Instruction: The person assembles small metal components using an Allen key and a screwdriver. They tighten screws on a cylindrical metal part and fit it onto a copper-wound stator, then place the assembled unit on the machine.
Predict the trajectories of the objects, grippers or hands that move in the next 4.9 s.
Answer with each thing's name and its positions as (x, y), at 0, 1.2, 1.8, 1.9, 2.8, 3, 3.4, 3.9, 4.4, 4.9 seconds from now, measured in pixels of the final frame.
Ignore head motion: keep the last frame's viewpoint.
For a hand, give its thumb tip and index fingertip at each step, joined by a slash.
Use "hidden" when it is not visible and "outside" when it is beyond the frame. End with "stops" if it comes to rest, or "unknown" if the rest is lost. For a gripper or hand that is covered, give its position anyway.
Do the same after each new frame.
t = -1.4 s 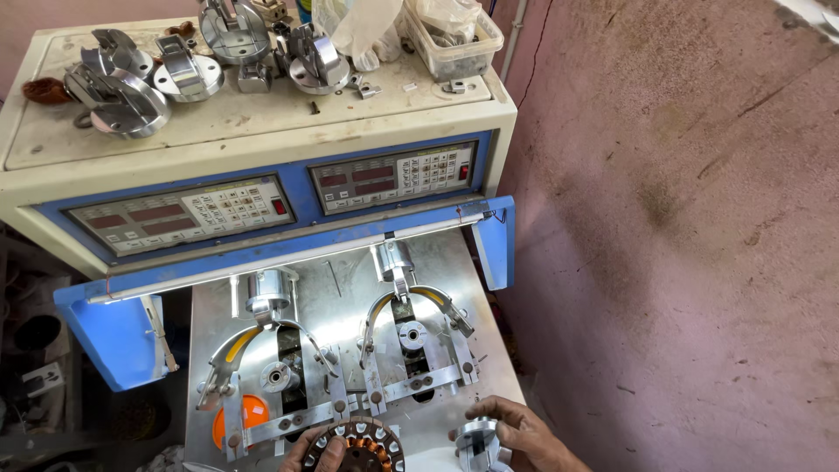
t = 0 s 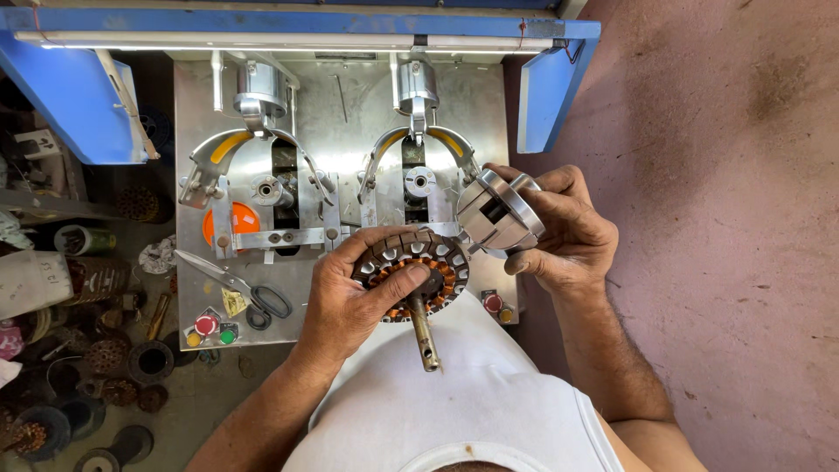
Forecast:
copper-wound stator with shaft: (410, 273) (425, 283) (447, 302) (447, 299) (438, 298) (443, 301) (430, 284) (313, 277) (319, 288) (319, 273)
round flanged steel part: (498, 212) (500, 245) (551, 268) (551, 266) (540, 258) (547, 267) (540, 254) (519, 215) (495, 233) (492, 243)
small U-shaped steel block: hidden hidden hidden hidden hidden hidden hidden (527, 225) (511, 248) (508, 257)
left hand: (421, 272)/(416, 238) (447, 305)/(436, 268) (475, 347)/(455, 294) (470, 347)/(451, 288) (467, 331)/(443, 269) (467, 344)/(445, 279) (450, 314)/(431, 266) (301, 262)/(290, 256) (300, 268)/(300, 269) (296, 258)/(299, 259)
right hand: (516, 272)/(525, 193) (516, 311)/(529, 242) (549, 335)/(610, 285) (549, 334)/(610, 287) (544, 329)/(596, 273) (551, 337)/(609, 286) (551, 325)/(602, 267) (562, 238)/(524, 200) (540, 253)/(498, 225) (539, 260)/(493, 232)

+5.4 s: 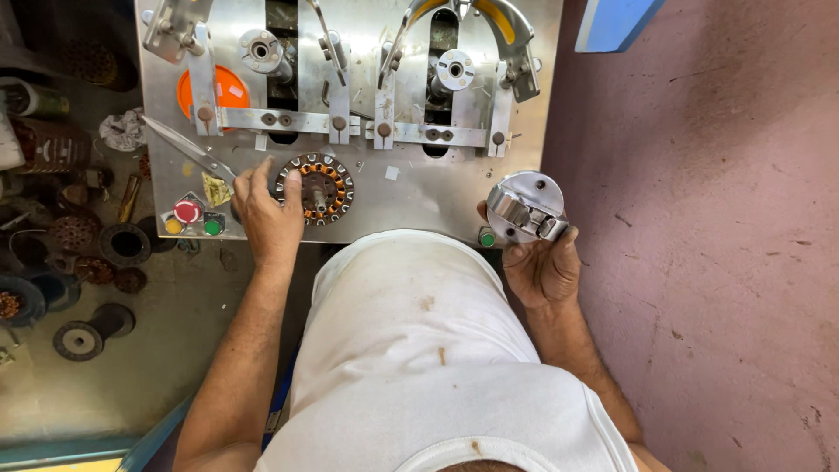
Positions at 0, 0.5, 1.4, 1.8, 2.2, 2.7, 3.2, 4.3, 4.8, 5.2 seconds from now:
copper-wound stator with shaft: (315, 190) (312, 208) stops
round flanged steel part: (526, 207) (417, 241) (335, 279) (374, 253) (377, 246) (402, 213) (405, 211) (409, 201) (404, 212) (380, 227)
large Allen key: hidden hidden hidden (521, 156) (539, 184) (505, 223) (500, 235) (441, 209) (444, 221) (473, 217)
small U-shaped steel block: (540, 223) (418, 264) hidden hidden hidden hidden hidden hidden hidden hidden
left hand: (296, 175)/(269, 160) (414, 287)/(400, 235) (282, 227)/(330, 251) (325, 194)/(364, 215) (330, 173)/(367, 208) (357, 146)/(401, 173) (358, 151)/(402, 177) (349, 147)/(396, 166) (371, 156)/(407, 190) (378, 167)/(394, 216)
right hand: (573, 232)/(526, 190) (451, 263)/(433, 213) (476, 228)/(467, 212) (520, 159)/(523, 150) (535, 190)/(537, 184) (487, 232)/(491, 215) (509, 245)/(497, 222) (437, 232)/(436, 212) (445, 250)/(436, 226) (450, 288)/(430, 275)

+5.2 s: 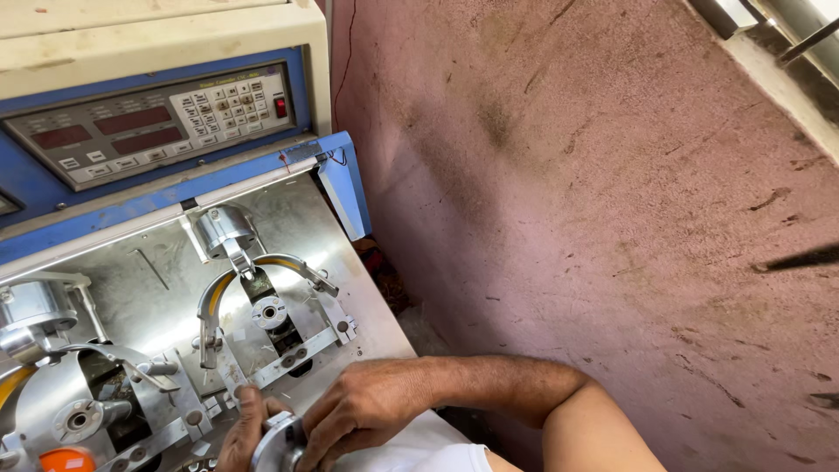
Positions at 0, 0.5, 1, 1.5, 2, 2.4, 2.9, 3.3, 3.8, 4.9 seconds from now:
round flanged steel part: (279, 446) (311, 387) (315, 403) (310, 399) (312, 397) (310, 397) (308, 398) (310, 396) (312, 397) (389, 348)
large Allen key: (304, 400) (321, 376) (309, 414) (285, 408) (297, 391) (290, 397) (296, 398) (296, 385) (311, 368) (401, 344)
left hand: (247, 394)/(290, 424) (244, 350)/(286, 365) (232, 380)/(273, 384) (232, 381)/(278, 376) (231, 379)/(281, 370) (233, 379)/(280, 373) (229, 380)/(280, 373) (230, 381)/(278, 376) (238, 377)/(280, 378) (277, 363)/(317, 389)
right hand: (332, 468)/(307, 471) (332, 384)/(332, 375) (300, 437)/(299, 420) (288, 429)/(272, 412) (286, 425)/(269, 406) (288, 420)/(267, 401) (290, 416)/(274, 398) (290, 417)/(267, 387) (325, 370)/(313, 350) (383, 360)/(382, 341)

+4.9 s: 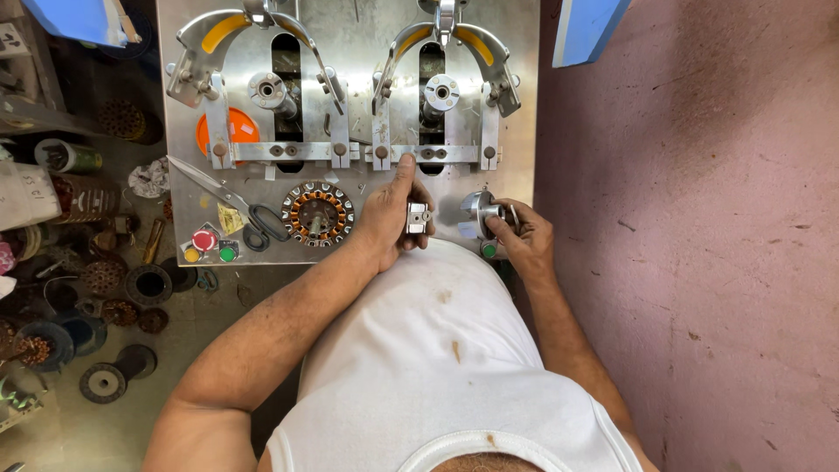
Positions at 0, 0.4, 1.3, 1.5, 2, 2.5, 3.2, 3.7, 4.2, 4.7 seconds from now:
round flanged steel part: (486, 214) (467, 213) (451, 208) stops
large Allen key: (513, 215) (498, 213) (498, 198) (499, 186) (483, 176) (459, 177) stops
thin Allen key: outside outside outside outside outside outside outside (293, 34) (312, 197) (365, 214)
small U-shaped steel block: (417, 218) (415, 206) (408, 192) (386, 211) (211, 240) (203, 254) (134, 205) (154, 181) (269, 203) (332, 217)
left hand: (405, 158)/(425, 205) (408, 160)/(418, 196) (422, 204)/(426, 174) (402, 225)/(395, 194) (237, 247)/(211, 223) (222, 265)/(207, 233) (156, 220)/(134, 185) (179, 193)/(132, 153) (286, 221)/(256, 184) (349, 234)/(324, 201)
right hand: (489, 219)/(494, 202) (479, 219)/(483, 201) (484, 205)/(484, 185) (489, 189)/(489, 177) (481, 180)/(480, 170) (308, 11)/outside outside (291, 29)/(271, 24) (320, 198)/(311, 185) (374, 223)/(367, 211)

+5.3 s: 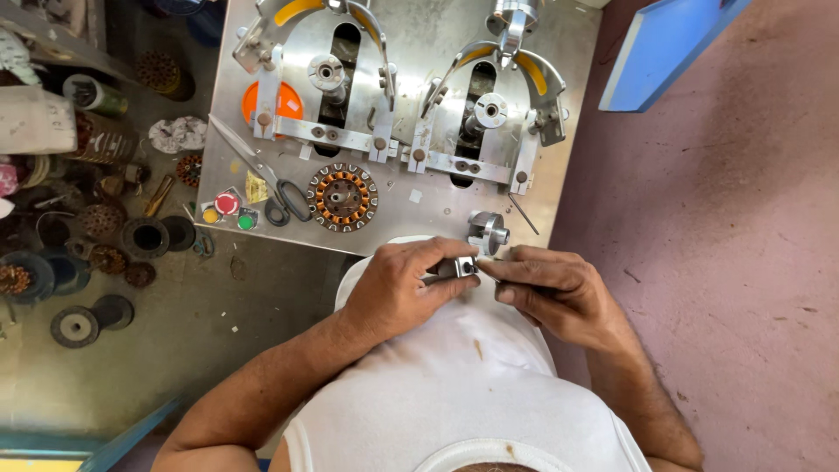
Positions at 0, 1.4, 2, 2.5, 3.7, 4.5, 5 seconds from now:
thin Allen key: (482, 266) (529, 244) (514, 238) (539, 241) (566, 210) (470, 310) (454, 295)
small U-shaped steel block: (461, 266) (466, 259) (470, 255) (475, 253) (479, 255) (473, 245) (471, 244)
small slotted steel insert: hidden hidden hidden hidden (507, 251) (440, 309) (420, 269)
left hand: (474, 283)/(471, 249) (476, 280)/(479, 245) (477, 276)/(481, 242) (483, 273)/(490, 240) (486, 279)/(486, 231) (440, 196)/(482, 234) (436, 185)/(484, 231)
right hand: (501, 296)/(487, 267) (500, 272)/(501, 256) (503, 266)/(508, 235) (515, 257)/(521, 224) (523, 233)/(520, 235) (448, 324)/(443, 294) (430, 289)/(431, 256)

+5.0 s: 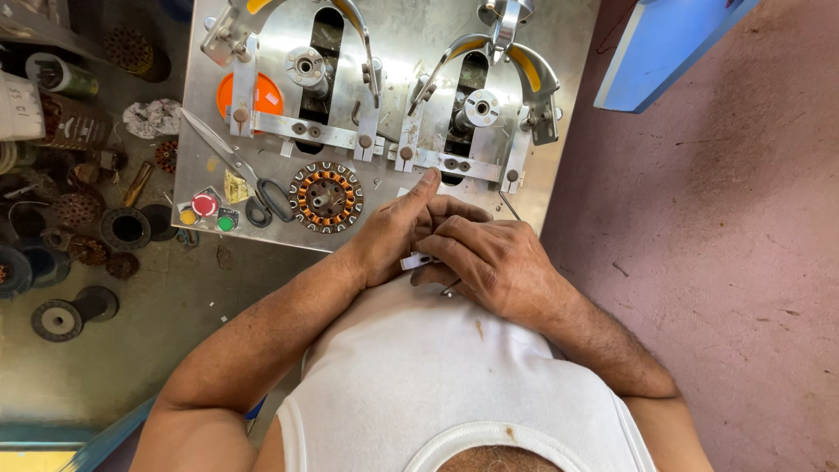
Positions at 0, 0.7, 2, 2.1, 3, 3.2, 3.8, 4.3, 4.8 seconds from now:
thin Allen key: (451, 287) (567, 264) (631, 201) (678, 164) outside outside outside outside hidden
small U-shaped steel block: (468, 232) (465, 230) (465, 216) (461, 207) (445, 181) (449, 182) (448, 184) (448, 183) (454, 172)
small slotted steel insert: (414, 261) (484, 247) (538, 184) (577, 129) hidden hidden hidden hidden outside
left hand: (430, 171)/(480, 218) (429, 176)/(476, 213) (465, 233)/(470, 201) (459, 223)/(460, 193) (441, 184)/(446, 166) (442, 185)/(453, 164) (443, 186)/(455, 169) (443, 185)/(447, 166) (447, 177)/(455, 154)
right hand: (426, 281)/(426, 247) (487, 252)/(496, 227) (538, 199)/(554, 184) (575, 152)/(599, 142) outside outside outside outside outside

